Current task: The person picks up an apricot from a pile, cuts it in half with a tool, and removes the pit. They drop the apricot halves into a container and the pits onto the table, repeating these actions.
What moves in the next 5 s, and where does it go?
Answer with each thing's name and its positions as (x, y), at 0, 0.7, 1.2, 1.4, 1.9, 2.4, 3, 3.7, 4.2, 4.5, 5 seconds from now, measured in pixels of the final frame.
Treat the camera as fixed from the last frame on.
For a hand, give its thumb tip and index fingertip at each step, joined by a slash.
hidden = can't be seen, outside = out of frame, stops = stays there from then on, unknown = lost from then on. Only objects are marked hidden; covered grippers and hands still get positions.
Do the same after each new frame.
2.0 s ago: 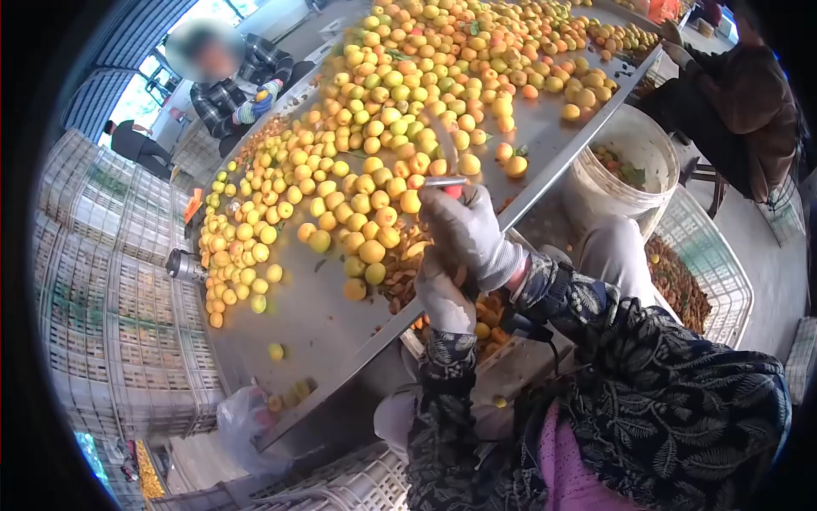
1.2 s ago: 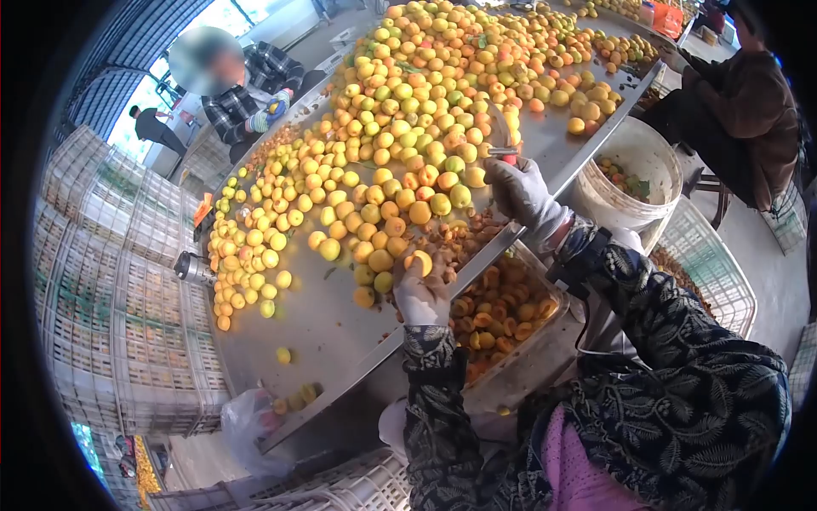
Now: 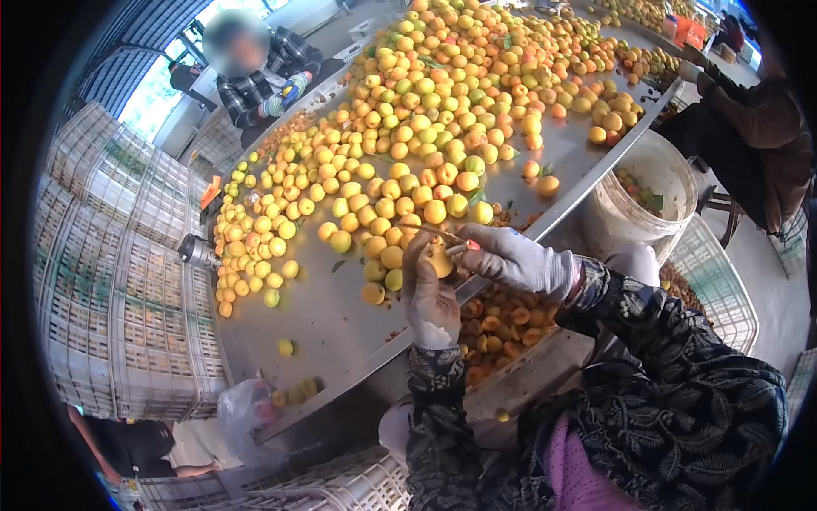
curved pitting knife with red handle: (457, 240) (448, 251) (450, 265) (451, 268) (471, 274) (479, 278) (488, 281) (493, 291) (498, 287) (501, 285) (487, 220)
yellow-orange apricot: (438, 261) (439, 271) (416, 269) (422, 271) (432, 281) (438, 284) (455, 285) (448, 302) (456, 295) (465, 302) (489, 274)
left hand: (420, 261)/(431, 236) (442, 268)/(441, 253) (382, 278)/(417, 242) (402, 276)/(431, 249) (419, 285)/(430, 255) (427, 295)/(436, 262) (459, 287)/(456, 263) (469, 318)/(459, 286) (471, 292)/(461, 263) (491, 305)/(480, 286) (501, 278)/(470, 246)
right hand: (463, 263)/(462, 255) (461, 268)/(469, 260) (459, 283)/(463, 266) (457, 286)/(460, 266) (477, 285)/(471, 283) (490, 296)/(484, 287) (494, 294)/(484, 291) (495, 301)/(484, 299) (497, 297)/(489, 303) (496, 311)/(493, 313) (483, 233)/(472, 232)

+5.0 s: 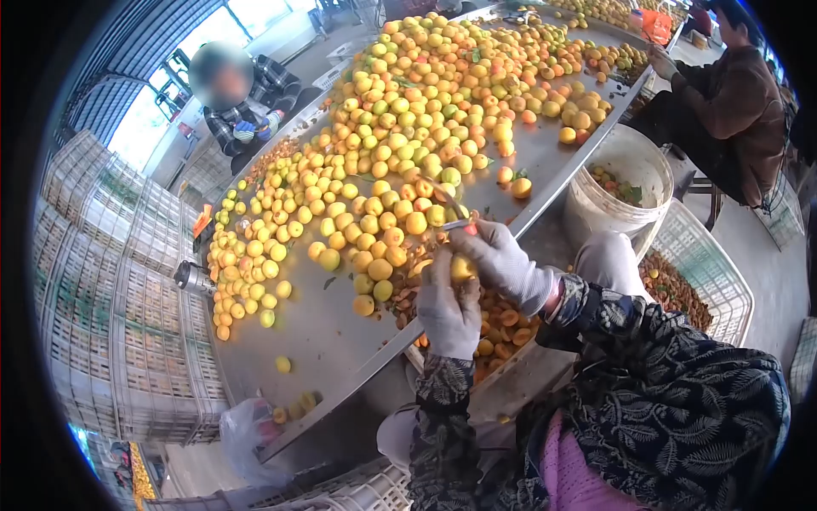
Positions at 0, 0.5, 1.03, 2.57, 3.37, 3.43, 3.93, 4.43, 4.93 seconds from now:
curved pitting knife with red handle: (458, 221) (431, 253) (474, 197) (456, 223) (451, 182) (450, 187) (407, 225) (480, 166) (456, 199)
yellow-orange apricot: (461, 267) (453, 275) (446, 282) (466, 273) (456, 283) (454, 286) (433, 281) (416, 276) hidden
left hand: (476, 273)/(445, 247) (443, 274)/(443, 271) (420, 267)/(457, 269) (467, 267)/(456, 259) (441, 268)/(451, 258) (461, 272)/(451, 258) (466, 290)/(439, 270) (418, 273)/(416, 262) (430, 260)/(441, 258)
right hand: (455, 233)/(447, 235) (434, 262)/(450, 264) (452, 243)/(458, 238) (454, 258)/(447, 245) (427, 195)/(430, 219) (422, 203)/(426, 224) (395, 248)/(407, 263) (462, 177)/(461, 194) (464, 223)/(465, 208)

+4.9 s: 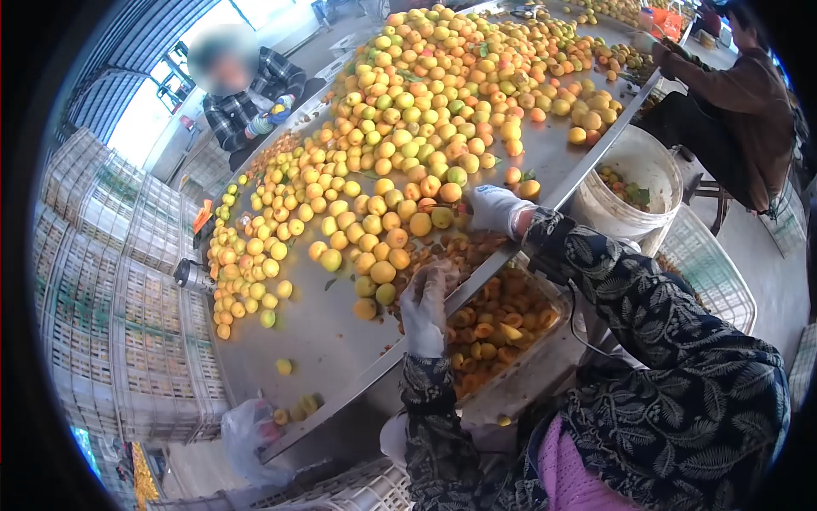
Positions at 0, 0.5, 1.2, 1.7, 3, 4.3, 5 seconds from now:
curved pitting knife with red handle: (462, 202) (442, 241) (446, 288) (447, 286) (434, 292) (467, 296) (475, 302)
yellow-green apricot: (463, 216) (439, 263) (427, 289) (431, 293) (410, 296) (432, 303) (437, 306)
left hand: (435, 269)/(446, 266) (410, 273)/(423, 258) (392, 286)/(424, 271) (395, 284)/(428, 274) (389, 295)/(408, 277) (441, 309)/(433, 279) (463, 310)/(451, 292)
right hand: (470, 227)/(471, 211) (451, 274)/(440, 245) (454, 304)/(449, 293) (453, 303)/(455, 292) (446, 307)/(446, 290) (476, 308)/(474, 296) (479, 317)/(469, 316)

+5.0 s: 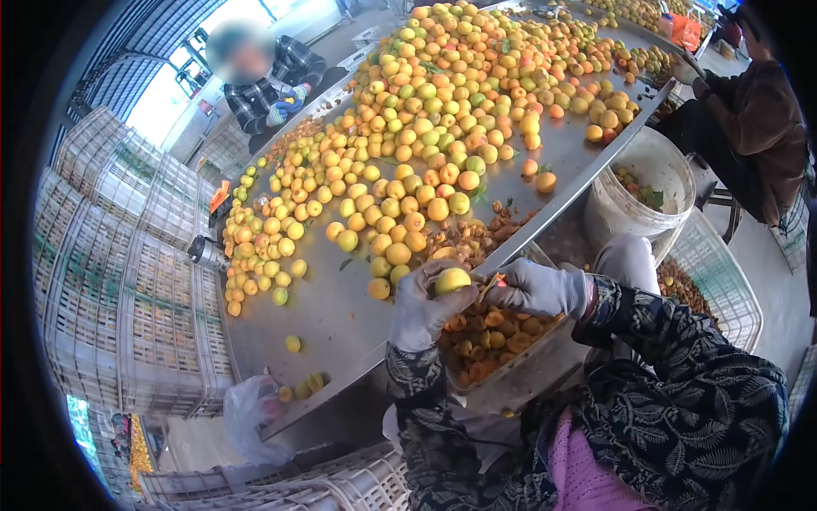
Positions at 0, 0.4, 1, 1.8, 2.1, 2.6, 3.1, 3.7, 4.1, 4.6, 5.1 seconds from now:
curved pitting knife with red handle: (489, 281) (499, 273) (489, 221) (454, 250) (447, 271) (463, 240) (455, 250) (480, 222) (469, 239) (493, 196) (464, 214)
yellow-green apricot: (452, 282) (459, 273) (483, 266) hidden hidden (480, 278) (478, 284) (475, 292) (472, 281) (474, 296) (475, 311)
left hand: (477, 287)/(466, 271) (468, 286)/(458, 254) (500, 274)/(477, 252) (458, 274)/(455, 262) (484, 283)/(454, 262) (463, 263)/(481, 266) (463, 271)/(459, 264) (447, 275)/(469, 270) (473, 281)/(475, 268) (469, 283)/(478, 275) (497, 303)/(471, 278)
right hand: (492, 295)/(482, 295) (499, 284)/(491, 287) (490, 234)/(477, 239) (451, 259)/(467, 258) (451, 277)/(461, 265) (458, 257)/(463, 251) (456, 259)/(469, 261) (461, 242)/(457, 245) (463, 254)/(466, 246) (459, 207)/(456, 214) (437, 237)/(443, 254)

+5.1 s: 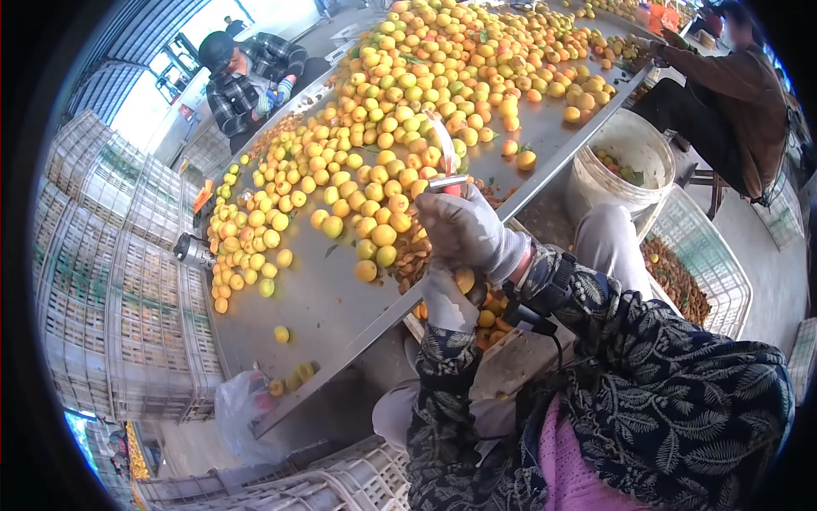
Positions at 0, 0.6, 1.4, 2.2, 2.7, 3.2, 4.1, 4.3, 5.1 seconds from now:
curved pitting knife with red handle: (448, 176) (463, 146) (445, 149) (454, 145) (442, 148) (474, 132) (522, 143) (485, 166) (460, 214)
yellow-green apricot: (463, 278) (448, 257) hidden hidden hidden (453, 240) (452, 243) (500, 264) hidden
orange apricot: (526, 160) (526, 160) (526, 160) (526, 160) (526, 160) (526, 160) (524, 157) (484, 186) (436, 235)
left hand: (485, 269)/(458, 246) (450, 246)/(444, 232) (471, 226)/(457, 206) (462, 230)/(449, 211) (468, 245)/(463, 229) (441, 215)/(440, 223) (443, 220)/(448, 221) (451, 211)/(457, 207) (411, 231)/(437, 220)
right hand: (423, 200)/(430, 217) (433, 157)/(434, 176) (431, 160)/(431, 167) (431, 158)/(430, 167) (424, 165)/(430, 178) (456, 144)/(455, 148) (522, 167)/(527, 152) (493, 200)/(492, 175) (469, 223)/(453, 230)

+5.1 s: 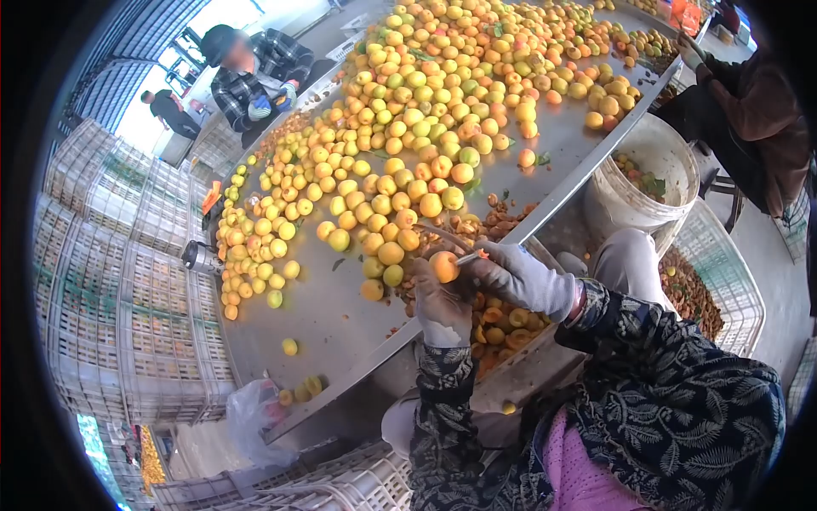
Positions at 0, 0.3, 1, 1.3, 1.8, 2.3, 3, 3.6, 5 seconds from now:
curved pitting knife with red handle: (467, 253) (469, 252) (467, 238) (451, 266) (464, 277) (475, 278) (491, 285) (471, 237) (505, 202)
orange apricot: (443, 266) (447, 269) (417, 265) (418, 262) (427, 282) (438, 281) (443, 298) (457, 284) (486, 304)
left hand: (416, 262)/(444, 250) (421, 261)/(446, 252) (406, 262)/(419, 250) (392, 275)/(423, 245) (421, 282)/(424, 254) (432, 284)/(438, 254) (456, 300)/(448, 272) (472, 284)/(450, 258) (479, 276)/(479, 265)
right hand: (477, 267)/(460, 267) (477, 265)/(462, 266) (468, 257)/(475, 245) (459, 282)/(462, 272) (467, 294)/(466, 278) (478, 295)/(472, 280) (491, 298)/(477, 287) (474, 258)/(463, 248) (482, 218)/(479, 233)

